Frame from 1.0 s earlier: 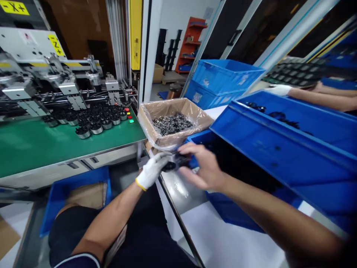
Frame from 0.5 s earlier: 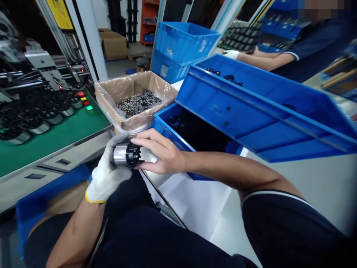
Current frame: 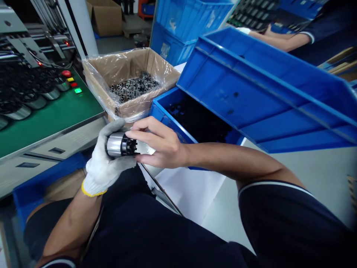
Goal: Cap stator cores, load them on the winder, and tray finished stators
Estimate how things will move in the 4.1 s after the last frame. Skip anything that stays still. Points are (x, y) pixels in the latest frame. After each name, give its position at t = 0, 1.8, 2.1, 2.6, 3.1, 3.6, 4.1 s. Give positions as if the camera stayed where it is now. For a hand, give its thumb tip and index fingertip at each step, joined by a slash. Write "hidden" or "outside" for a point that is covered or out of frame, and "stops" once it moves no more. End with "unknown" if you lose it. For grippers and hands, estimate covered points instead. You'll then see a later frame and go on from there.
steel stator core: (115, 145) (140, 133) (125, 146) (132, 152) (130, 150) (134, 145) (130, 143)
black plastic pronged end cap: (129, 146) (144, 133) (124, 134) (130, 142) (129, 140) (133, 136) (128, 134)
black plastic end cap: (107, 145) hidden (125, 156) (129, 156) (132, 155) (135, 154) hidden
right hand: (131, 152)/(126, 136) (145, 131)/(138, 112) (134, 153)/(129, 131) (138, 152)/(133, 139) (137, 150)/(133, 135) (137, 150)/(135, 136) (136, 146)/(133, 134)

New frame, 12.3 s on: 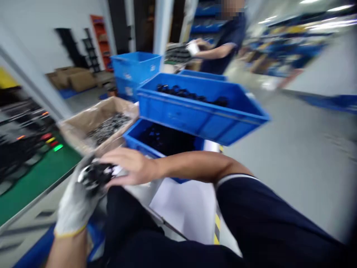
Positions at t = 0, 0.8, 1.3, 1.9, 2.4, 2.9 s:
steel stator core: (89, 177) (93, 181) (98, 180) (89, 173) (98, 193) (101, 183)
black plastic end cap: hidden (86, 184) (84, 183) (83, 180) (91, 186) (101, 192)
black plastic pronged end cap: (102, 175) (104, 178) (107, 178) (94, 165) (96, 182) (99, 173)
left hand: (99, 177)/(94, 157) (108, 186)/(95, 162) (100, 179)/(101, 159) (104, 174)/(83, 169) (115, 194)/(100, 173) (109, 190)/(93, 163)
right hand: (102, 188)/(95, 165) (104, 189)/(97, 172) (107, 191)/(92, 170) (109, 178)/(91, 164) (107, 191)/(95, 175) (106, 184)/(100, 176)

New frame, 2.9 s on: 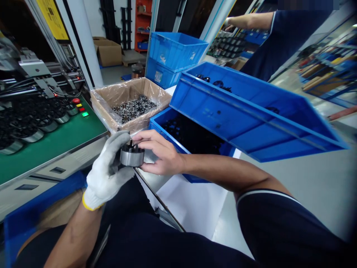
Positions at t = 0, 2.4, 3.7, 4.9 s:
steel stator core: hidden hidden (89, 167) (116, 170)
left hand: (138, 166)/(128, 135) (127, 115)/(129, 112) (59, 165)/(91, 144) (136, 189)/(121, 145)
right hand: (136, 160)/(135, 150) (167, 138)/(166, 140) (169, 132)/(167, 133) (128, 167)/(126, 168)

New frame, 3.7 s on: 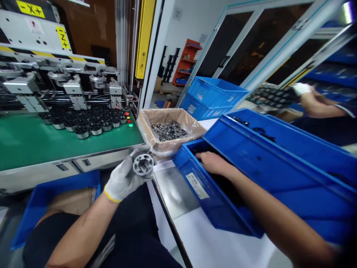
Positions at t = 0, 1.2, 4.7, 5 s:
steel stator core: (143, 165) (156, 176) (163, 170) (157, 168)
black plastic end cap: hidden (166, 181) (156, 173) (159, 178)
left hand: (129, 156)/(146, 149) (170, 200)/(162, 157) (162, 179)/(166, 156) (158, 168)/(161, 151)
right hand: (199, 162)/(196, 162) (171, 177)/(170, 177) unknown

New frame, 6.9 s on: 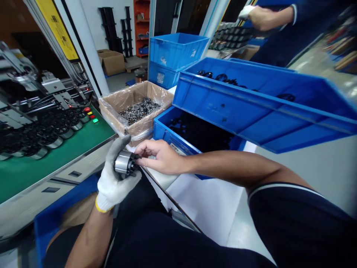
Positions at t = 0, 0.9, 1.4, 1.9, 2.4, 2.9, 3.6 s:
steel stator core: (123, 162) (128, 155) (140, 149) (133, 163) (133, 163) (133, 157) outside
black plastic end cap: (115, 162) hidden hidden (134, 172) (134, 169) (134, 165) hidden
black plastic pronged end cap: (133, 165) (136, 157) (144, 148) (133, 153) (132, 153) (131, 149) outside
left hand: (137, 171)/(120, 140) (125, 152)/(125, 138) (146, 151)/(137, 139) (149, 169)/(132, 146) (139, 168)/(132, 147) (141, 167)/(130, 146) (34, 164)/(5, 175)
right hand: (134, 161)/(135, 155) (140, 154)/(139, 150) (147, 153)/(136, 147) (139, 167)/(135, 150) (140, 164)/(133, 148) (139, 162)/(135, 149) (137, 166)/(128, 149)

